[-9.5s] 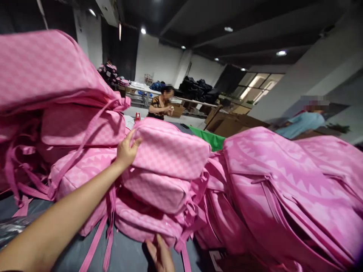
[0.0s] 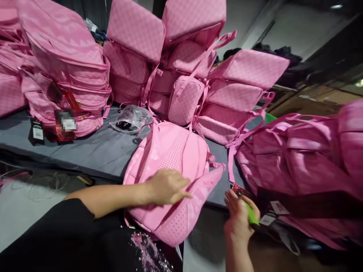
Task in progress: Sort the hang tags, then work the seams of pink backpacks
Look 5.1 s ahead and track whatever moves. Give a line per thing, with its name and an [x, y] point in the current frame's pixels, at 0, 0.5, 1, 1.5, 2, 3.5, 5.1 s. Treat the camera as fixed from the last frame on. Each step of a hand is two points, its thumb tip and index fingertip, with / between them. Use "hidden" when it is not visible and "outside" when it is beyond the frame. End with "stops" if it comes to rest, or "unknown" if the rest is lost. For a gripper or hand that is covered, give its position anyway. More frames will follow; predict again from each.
pink shark-print backpack: [169, 181] [158, 175] [136, 166] [137, 170] [140, 161] [145, 164] [123, 170]
green marker pen: [251, 215] [195, 180] [178, 174] [176, 174] [185, 170] [200, 157] hidden
clear plastic bag of tags: [132, 119] [132, 119] [132, 119] [132, 119] [132, 119] [139, 115] [166, 127]
left hand: [184, 200]/[180, 187] [151, 168]/[145, 151] [109, 181]/[96, 170] [170, 166]/[166, 159] [164, 157]/[161, 147] [132, 123]/[132, 116] [123, 128]/[112, 124]
right hand: [234, 197]/[236, 195] [187, 175]/[196, 173] [172, 164]/[179, 162] [170, 166]/[175, 165] [177, 165]/[185, 160] [192, 148]/[194, 148] [172, 139]/[173, 137]

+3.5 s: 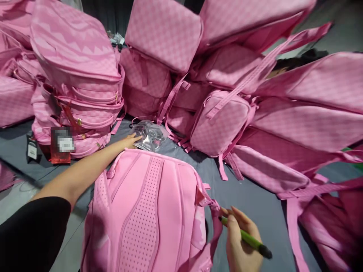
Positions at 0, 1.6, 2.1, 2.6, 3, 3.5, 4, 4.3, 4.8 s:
pink shark-print backpack: [147, 215] [114, 225] [120, 229] [121, 223] [121, 232] stops
green marker pen: [245, 237] hidden hidden hidden [241, 232] outside outside outside outside
black and pink hang tag: hidden hidden hidden hidden [205, 206] [194, 248] [188, 235] [181, 238] [179, 245]
clear plastic bag of tags: [150, 136] [183, 157] stops
left hand: [139, 146]/[141, 136] [124, 159]/[113, 149] [149, 187]/[156, 176] [150, 187]/[157, 176] [185, 213]/[192, 204] [192, 245]/[198, 255] [185, 238]/[182, 226] [185, 259]/[187, 215] outside/[191, 246]
right hand: [229, 213]/[231, 209] [190, 175]/[193, 171] unknown

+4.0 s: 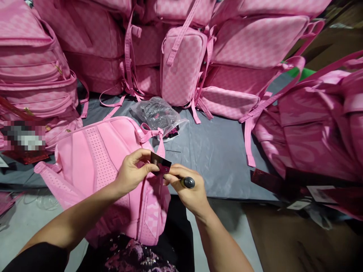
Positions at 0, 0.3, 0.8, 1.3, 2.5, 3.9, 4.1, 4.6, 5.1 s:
pink shark-print backpack: [109, 178] [109, 178] [109, 178] [109, 178] [109, 178] [151, 200] [133, 196] [107, 210] [107, 204]
green marker pen: [187, 182] [175, 179] [171, 184] [180, 177] [182, 208] [175, 217] [141, 207] [169, 198] [145, 195]
black and pink hang tag: [161, 163] [156, 167] [155, 172] [156, 173] [158, 188] [157, 198] [119, 198] [145, 178] [128, 187]
left hand: [159, 166]/[157, 160] [161, 178]/[160, 152] [161, 181]/[166, 170] [158, 183]/[166, 167] [152, 182]/[155, 186] [142, 171]/[131, 150] [105, 174]/[92, 174] [121, 180]/[123, 171] [113, 189]/[115, 192]
right hand: [165, 173]/[161, 179] [153, 179]/[156, 183] [149, 184]/[151, 191] [156, 178]/[158, 176] [166, 189]/[164, 189] [164, 203]/[158, 199] [136, 200]/[129, 197] [149, 185]/[149, 183] [149, 192]/[134, 187]

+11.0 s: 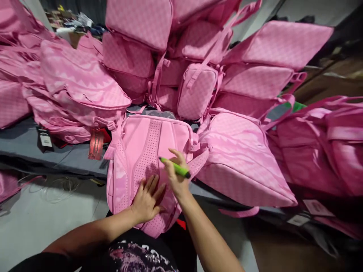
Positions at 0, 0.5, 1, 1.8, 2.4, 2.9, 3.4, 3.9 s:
pink shark-print backpack: [150, 170] [151, 167] [146, 165] [144, 159] [146, 157] [150, 154] [141, 158] [145, 194]
green marker pen: [175, 168] [178, 188] [172, 191] [187, 174] [185, 172] [186, 175] [176, 207] [163, 195]
left hand: [164, 210]/[163, 185] [181, 162]/[175, 154] [168, 159]/[160, 149] [167, 168]/[163, 164] [167, 165]/[164, 165] [169, 160]/[165, 163] [160, 182]/[158, 168] [155, 168]/[170, 150]
right hand: [171, 162]/[173, 152] [170, 180]/[176, 171] [169, 184]/[165, 178] [173, 169]/[174, 168] [171, 169]/[173, 167] [172, 170]/[173, 165] [167, 187]/[170, 180] [156, 187]/[155, 181]

